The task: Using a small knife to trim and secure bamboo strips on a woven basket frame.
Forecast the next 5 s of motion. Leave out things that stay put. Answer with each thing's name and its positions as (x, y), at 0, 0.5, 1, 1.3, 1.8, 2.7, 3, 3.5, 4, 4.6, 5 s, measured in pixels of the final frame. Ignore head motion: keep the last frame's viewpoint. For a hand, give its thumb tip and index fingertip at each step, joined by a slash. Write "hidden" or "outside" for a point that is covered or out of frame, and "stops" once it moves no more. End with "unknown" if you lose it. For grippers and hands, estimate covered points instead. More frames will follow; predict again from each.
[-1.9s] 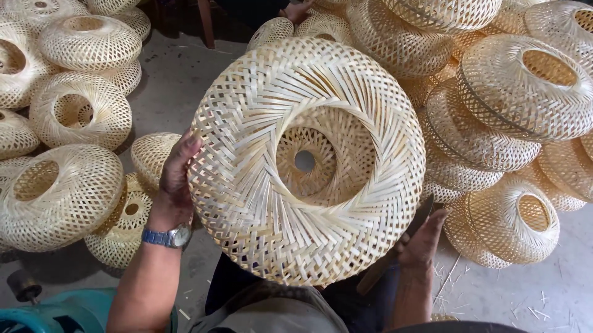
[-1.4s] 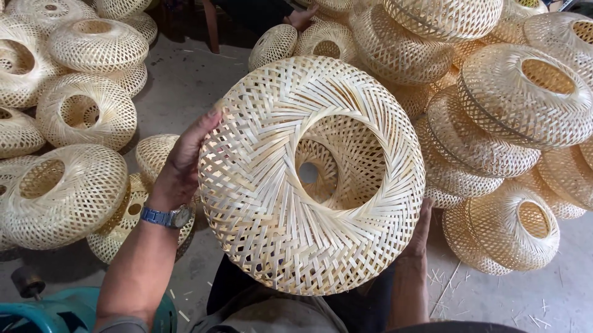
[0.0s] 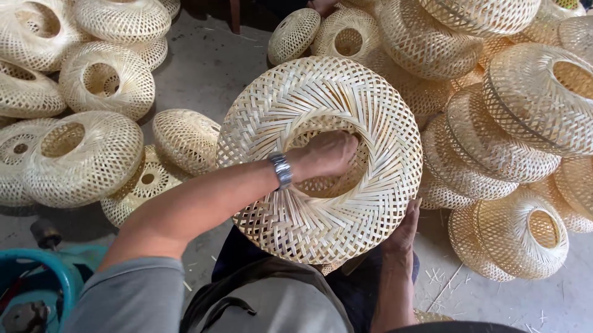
woven bamboo basket: (319, 160) (317, 160) (299, 183) (297, 182) stops
small knife: (357, 262) (353, 257) (362, 252) (364, 243) stops
left hand: (339, 157)/(342, 156) (335, 146)/(334, 148) (325, 138)/(325, 145) (320, 139)/(321, 147) (324, 146)/(320, 149) (328, 141)/(318, 146) (331, 147)/(322, 150) (332, 147)/(322, 152) (330, 143)/(318, 148) (319, 151)/(315, 150) (324, 151)/(319, 150)
right hand: (418, 208)/(402, 185) (406, 204)/(395, 181) (391, 186)/(370, 171) (389, 178)/(368, 168) (390, 179)/(368, 163) (387, 177)/(366, 164) stops

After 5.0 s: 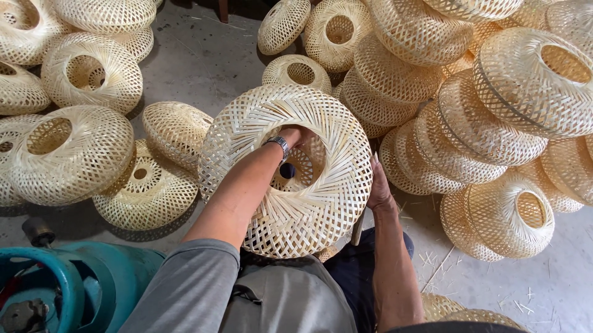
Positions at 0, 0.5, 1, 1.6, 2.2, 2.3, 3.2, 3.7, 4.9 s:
woven bamboo basket: (285, 171) (284, 173) (286, 172) (284, 172) (282, 173) (282, 172) (283, 171) (310, 157) (310, 149)
small knife: (358, 228) (358, 229) (361, 228) (359, 226) (357, 226) (357, 225) (347, 234) hidden hidden
left hand: (315, 141)/(310, 140) (300, 151)/(301, 142) (303, 126)/(313, 125) (294, 139)/(303, 129) (291, 138)/(303, 132) (290, 140)/(304, 136) (155, 105)/(134, 93) (215, 117)/(247, 120) (211, 133)/(238, 135)
right hand: (378, 161)/(357, 149) (378, 163)/(355, 150) (381, 162)/(358, 148) (378, 162)/(358, 146) (376, 161)/(355, 144) (375, 161)/(355, 145) (373, 169)/(353, 154) (399, 175)/(375, 157) (400, 185)/(382, 165)

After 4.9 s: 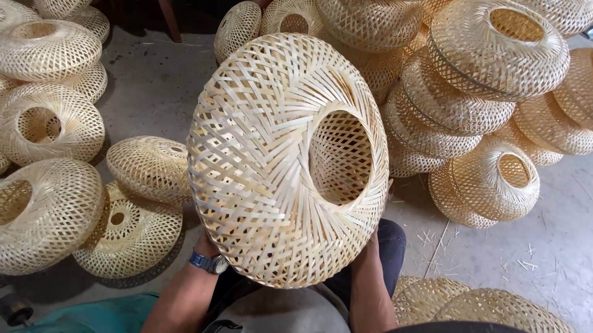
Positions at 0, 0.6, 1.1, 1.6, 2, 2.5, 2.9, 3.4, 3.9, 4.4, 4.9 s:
woven bamboo basket: (288, 160) (270, 150) (270, 154) (273, 173) (268, 182) (254, 189) (249, 193) (246, 196) (245, 198) (248, 194) (247, 198)
left hand: (184, 164)/(214, 159) (189, 143)/(219, 138) (180, 141)/(211, 136) (187, 161)/(186, 146) (278, 163)/(279, 169) (281, 149)/(281, 146) (290, 140)/(290, 135) (269, 165)/(268, 156) (269, 170)/(266, 160) (265, 178)/(260, 166) (281, 147)/(272, 139)
right hand: (384, 179)/(363, 161) (383, 187)/(356, 172) (386, 189)/(357, 172) (357, 185)/(339, 177) (352, 185)/(335, 184) (341, 190)/(326, 200) (336, 193)/(323, 202) (335, 194)/(320, 205) (334, 194)/(318, 201) (339, 192)/(323, 183) (337, 193)/(320, 189)

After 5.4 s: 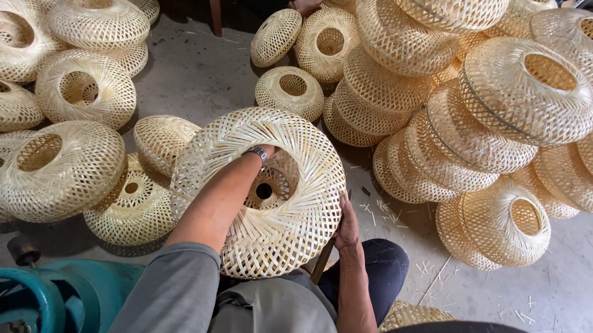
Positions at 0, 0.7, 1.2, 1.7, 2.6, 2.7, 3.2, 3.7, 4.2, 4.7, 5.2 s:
woven bamboo basket: (258, 191) (254, 195) (252, 194) (249, 195) (251, 190) (253, 188) (272, 180) (304, 164) (320, 150) (320, 154) (322, 159)
small knife: (325, 253) (325, 251) (327, 244) (326, 246) (321, 247) (321, 248) (320, 260) (331, 257) (342, 254) (336, 253) hidden
left hand: (284, 141)/(277, 134) (254, 132)/(273, 126) (280, 138)/(279, 136) (259, 129)/(276, 129) (285, 173)/(288, 170) (285, 174)/(288, 173) (129, 107)/(107, 92) (201, 139)/(244, 138) (232, 166)/(261, 128) (239, 147)/(268, 133) (243, 133)/(277, 131)
right hand: (344, 198)/(330, 190) (340, 197)/(325, 194) (340, 196)/(323, 200) (338, 195)/(322, 199) (338, 192)/(324, 186) (341, 193)/(326, 185) (356, 195)/(337, 185) (386, 205)/(367, 190) (396, 209)/(376, 193) (384, 207)/(366, 199) (380, 205)/(360, 191)

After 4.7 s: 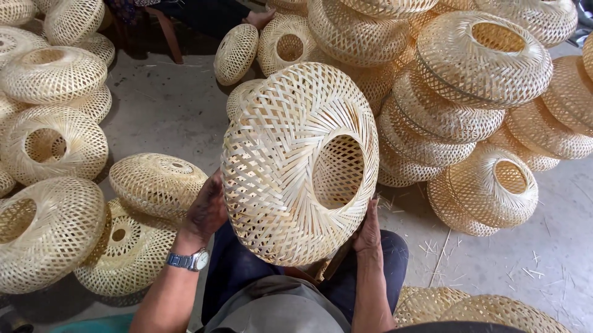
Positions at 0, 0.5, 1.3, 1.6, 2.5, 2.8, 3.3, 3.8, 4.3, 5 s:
woven bamboo basket: (300, 164) (303, 169) (328, 178) (348, 183) (384, 182) (385, 179) (299, 143) (236, 127) (221, 139) (229, 151)
small knife: (339, 257) hidden hidden hidden (321, 272) (321, 268) (323, 263) (329, 243) (332, 243) (340, 211)
left hand: (215, 178)/(243, 156) (217, 162)/(252, 152) (283, 179)/(290, 161) (296, 185)/(301, 163) (329, 210)/(324, 178) (339, 222)/(332, 194) (297, 179)/(271, 169) (257, 178)/(222, 165) (248, 178)/(213, 168) (254, 181)/(217, 167)
right hand: (375, 201)/(356, 196) (371, 201)/(350, 191) (356, 200)/(332, 190) (361, 206)/(339, 194) (351, 194)/(328, 175) (355, 197)/(334, 175) (336, 215)/(329, 219) (344, 202)/(322, 202) (327, 198)/(325, 183) (305, 201)/(304, 167)

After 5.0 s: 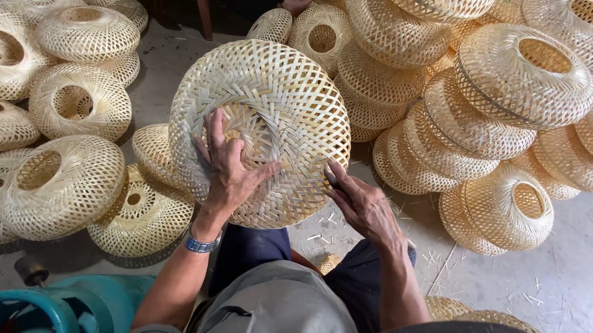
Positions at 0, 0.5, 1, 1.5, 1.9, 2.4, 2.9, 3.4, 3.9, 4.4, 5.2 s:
woven bamboo basket: (259, 133) (261, 137) (247, 112) (259, 122) (253, 113) (250, 106) (253, 114) (255, 122) (261, 120) (262, 127) (250, 135)
small knife: (363, 209) (381, 209) (374, 221) (355, 216) (343, 201) (328, 182) (324, 180) (325, 179) (332, 189) (335, 212) (329, 195)
left hand: (279, 167)/(244, 147) (281, 165)/(254, 137) (280, 153)/(246, 129) (282, 160)/(253, 131) (292, 167)/(259, 144) (300, 180)/(270, 144) (305, 174)/(271, 156) (307, 177)/(272, 160) (305, 182)/(276, 160) (313, 179)/(277, 160) (301, 183)/(272, 160)
right hand: (329, 194)/(333, 159) (340, 199)/(322, 176) (340, 200)/(342, 170) (323, 204)/(324, 170) (348, 183)/(353, 156) (317, 181)/(336, 141) (312, 179)/(317, 151) (316, 178)/(323, 151) (324, 186)/(339, 148) (319, 178)/(338, 147) (312, 177)/(309, 154)

